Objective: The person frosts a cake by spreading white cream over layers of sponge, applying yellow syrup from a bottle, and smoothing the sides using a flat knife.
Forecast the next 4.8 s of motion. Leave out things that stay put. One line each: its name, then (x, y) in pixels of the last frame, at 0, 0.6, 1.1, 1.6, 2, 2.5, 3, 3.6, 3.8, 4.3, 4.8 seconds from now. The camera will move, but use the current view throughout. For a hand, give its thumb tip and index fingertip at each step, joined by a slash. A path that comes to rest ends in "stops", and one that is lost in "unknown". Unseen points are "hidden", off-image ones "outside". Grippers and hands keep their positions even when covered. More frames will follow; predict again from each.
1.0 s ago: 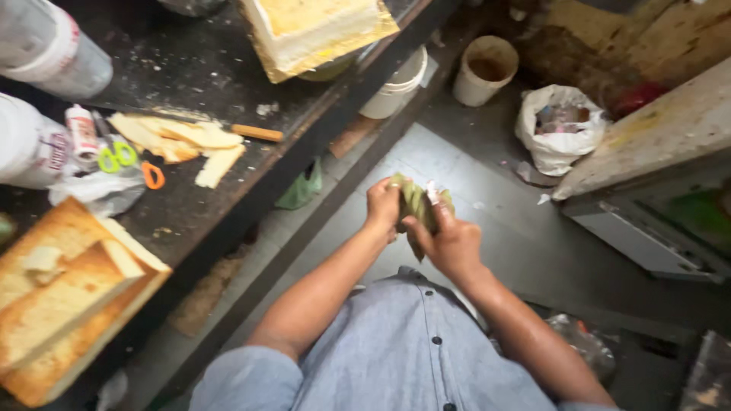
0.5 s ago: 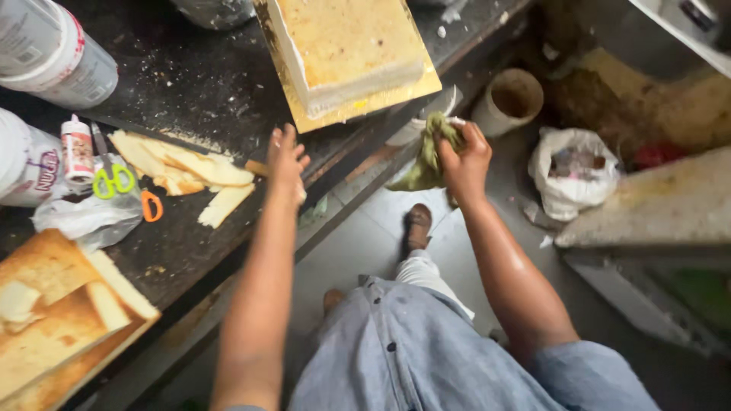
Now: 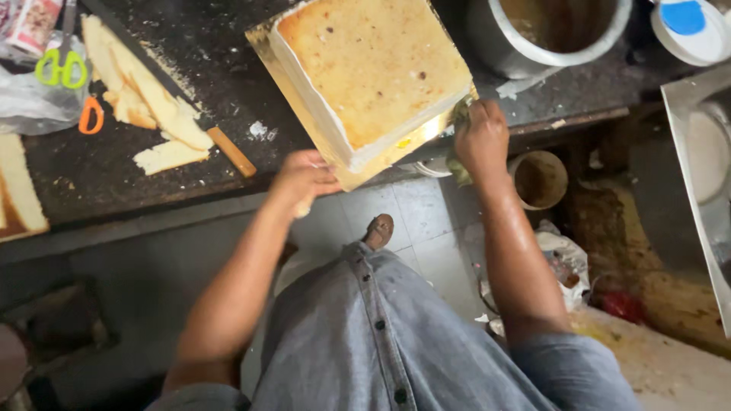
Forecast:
green cloth: (459, 143) (441, 172) (469, 144) (454, 101) (435, 204) (446, 148) (405, 175) (461, 117) (444, 114) (377, 191) (211, 228)
square sponge cake on gold board: (365, 78) (412, 63) (387, 71) (356, 62) (363, 56) (355, 76) (359, 63) (361, 49) (361, 49) (354, 65) (274, 101)
left hand: (331, 172)/(340, 161) (416, 170)/(420, 161) (338, 161)/(343, 149) (370, 167)/(375, 162) (355, 155)/(369, 156) (346, 173)/(347, 169) (397, 164)/(398, 162) (352, 148)/(354, 147) (369, 148)/(371, 146) (369, 160)/(376, 160) (215, 230)/(216, 215)
right hand: (466, 119)/(467, 109) (448, 195)/(444, 172) (483, 123)/(484, 112) (434, 133)/(424, 116) (451, 169)/(445, 154) (458, 107)/(452, 97) (424, 197)/(411, 171) (474, 76)/(465, 62) (458, 86)/(447, 72) (395, 207)/(384, 184) (229, 246)/(209, 233)

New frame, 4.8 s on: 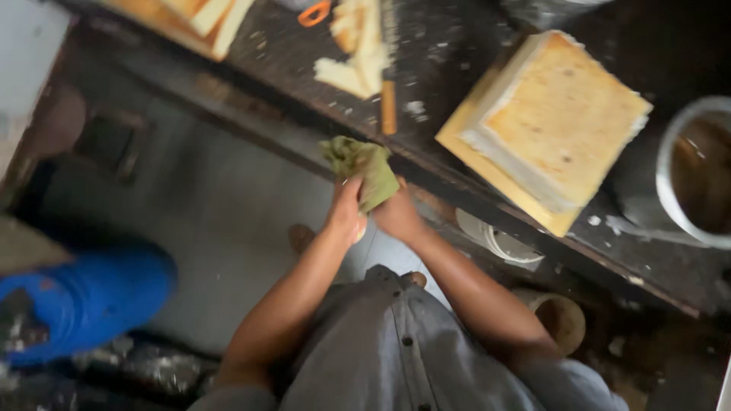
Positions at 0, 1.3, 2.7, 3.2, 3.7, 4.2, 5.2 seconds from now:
green cloth: (363, 168) outside hidden hidden hidden hidden hidden
square sponge cake on gold board: (554, 128) (554, 128) (554, 128) (554, 128) (554, 128) (489, 131) (551, 112)
metal pot of white cream: (548, 11) (548, 11) (548, 11) (548, 11) (548, 11) (548, 11) outside
left hand: (360, 171)/(364, 159) (63, 281)/(44, 297) (282, 162)/(274, 137) (514, 362)/(524, 340) (553, 277)/(559, 272) (416, 82)/(434, 100) outside
right hand: (372, 195)/(366, 171) outside (422, 361)/(457, 375) outside (532, 339)/(535, 328) (629, 220)/(578, 185) (606, 173)/(631, 174)

